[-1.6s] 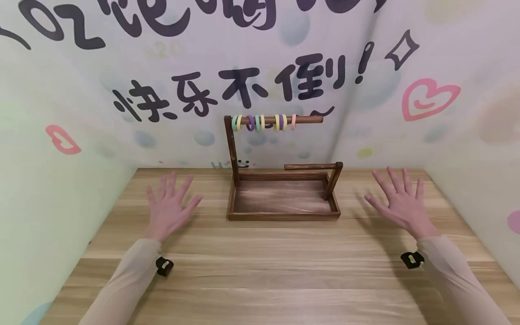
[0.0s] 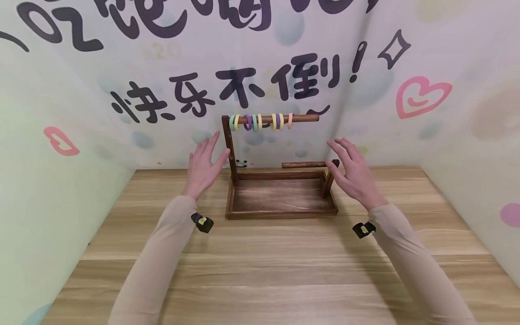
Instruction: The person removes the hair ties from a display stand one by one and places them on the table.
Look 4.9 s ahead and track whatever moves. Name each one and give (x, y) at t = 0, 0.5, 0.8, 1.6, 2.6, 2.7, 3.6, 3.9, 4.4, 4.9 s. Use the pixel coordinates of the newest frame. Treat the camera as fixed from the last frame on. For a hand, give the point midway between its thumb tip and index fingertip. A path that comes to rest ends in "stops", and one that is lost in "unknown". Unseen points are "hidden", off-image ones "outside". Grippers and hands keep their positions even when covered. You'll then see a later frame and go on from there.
peach pink hair tie: (290, 121) (290, 121) (290, 121) (290, 121) (290, 120) (290, 120) (302, 118) (309, 117) (320, 117) (329, 123)
left hand: (223, 140) (225, 122) (227, 117) stops
right hand: (326, 152) (314, 139) (305, 130) (291, 116) (287, 117) (286, 118) (298, 115) (305, 116) (317, 116) (326, 122)

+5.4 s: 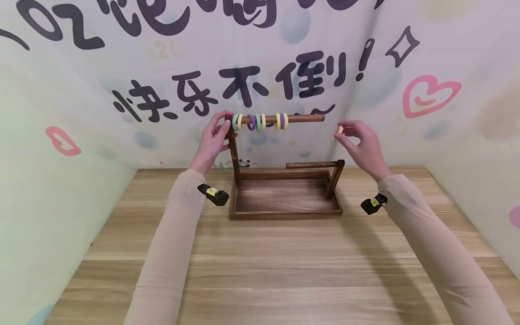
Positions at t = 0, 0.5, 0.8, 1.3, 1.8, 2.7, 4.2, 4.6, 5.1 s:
peach pink hair tie: (339, 132) (340, 142) (339, 148) (333, 157) (324, 168) (305, 194) (254, 228) (246, 232) (246, 234)
right hand: (336, 131) (339, 140) (338, 147) (333, 155) (326, 167) (307, 194) (253, 227) (244, 231) (244, 232)

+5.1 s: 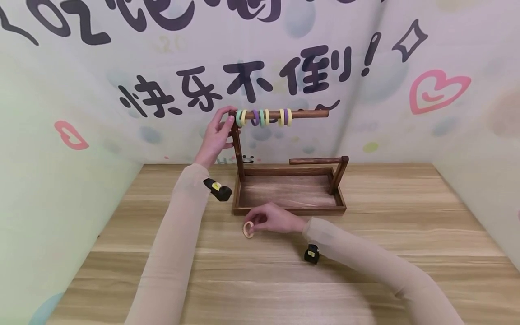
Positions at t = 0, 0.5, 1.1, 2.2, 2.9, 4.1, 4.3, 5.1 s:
right hand: (247, 228) (252, 226) (262, 219) (285, 177) (294, 143) (294, 108) (291, 110) (286, 116)

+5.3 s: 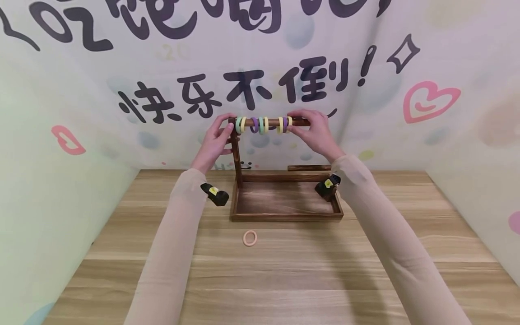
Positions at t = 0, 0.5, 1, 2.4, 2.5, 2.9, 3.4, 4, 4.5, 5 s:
pale yellow hair tie: (289, 124) (293, 123) (301, 122) (324, 121) (325, 121) (331, 122) (335, 131) (330, 141) (329, 150) (326, 161)
right hand: (286, 122) (290, 121) (299, 119) (323, 118) (325, 118) (331, 119) (335, 128) (331, 140) (330, 148) (328, 159)

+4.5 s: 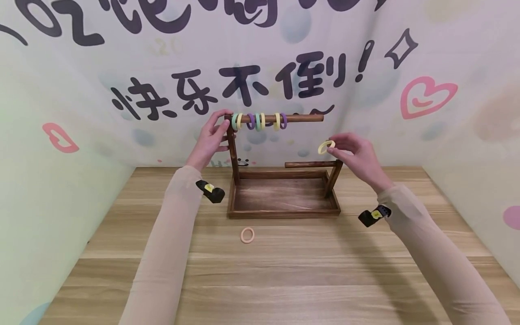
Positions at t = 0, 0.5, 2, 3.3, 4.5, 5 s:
pale yellow hair tie: (326, 147) (323, 158) (305, 192) (270, 214) (262, 231) (263, 232)
right hand: (327, 145) (325, 156) (307, 191) (271, 212) (262, 227) (264, 227)

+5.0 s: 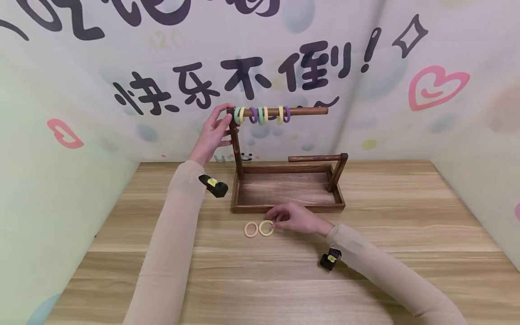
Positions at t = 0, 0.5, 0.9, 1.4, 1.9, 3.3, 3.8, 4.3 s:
right hand: (268, 222) (271, 219) (272, 214) (277, 201) (282, 187) (294, 131) (289, 113) (286, 111)

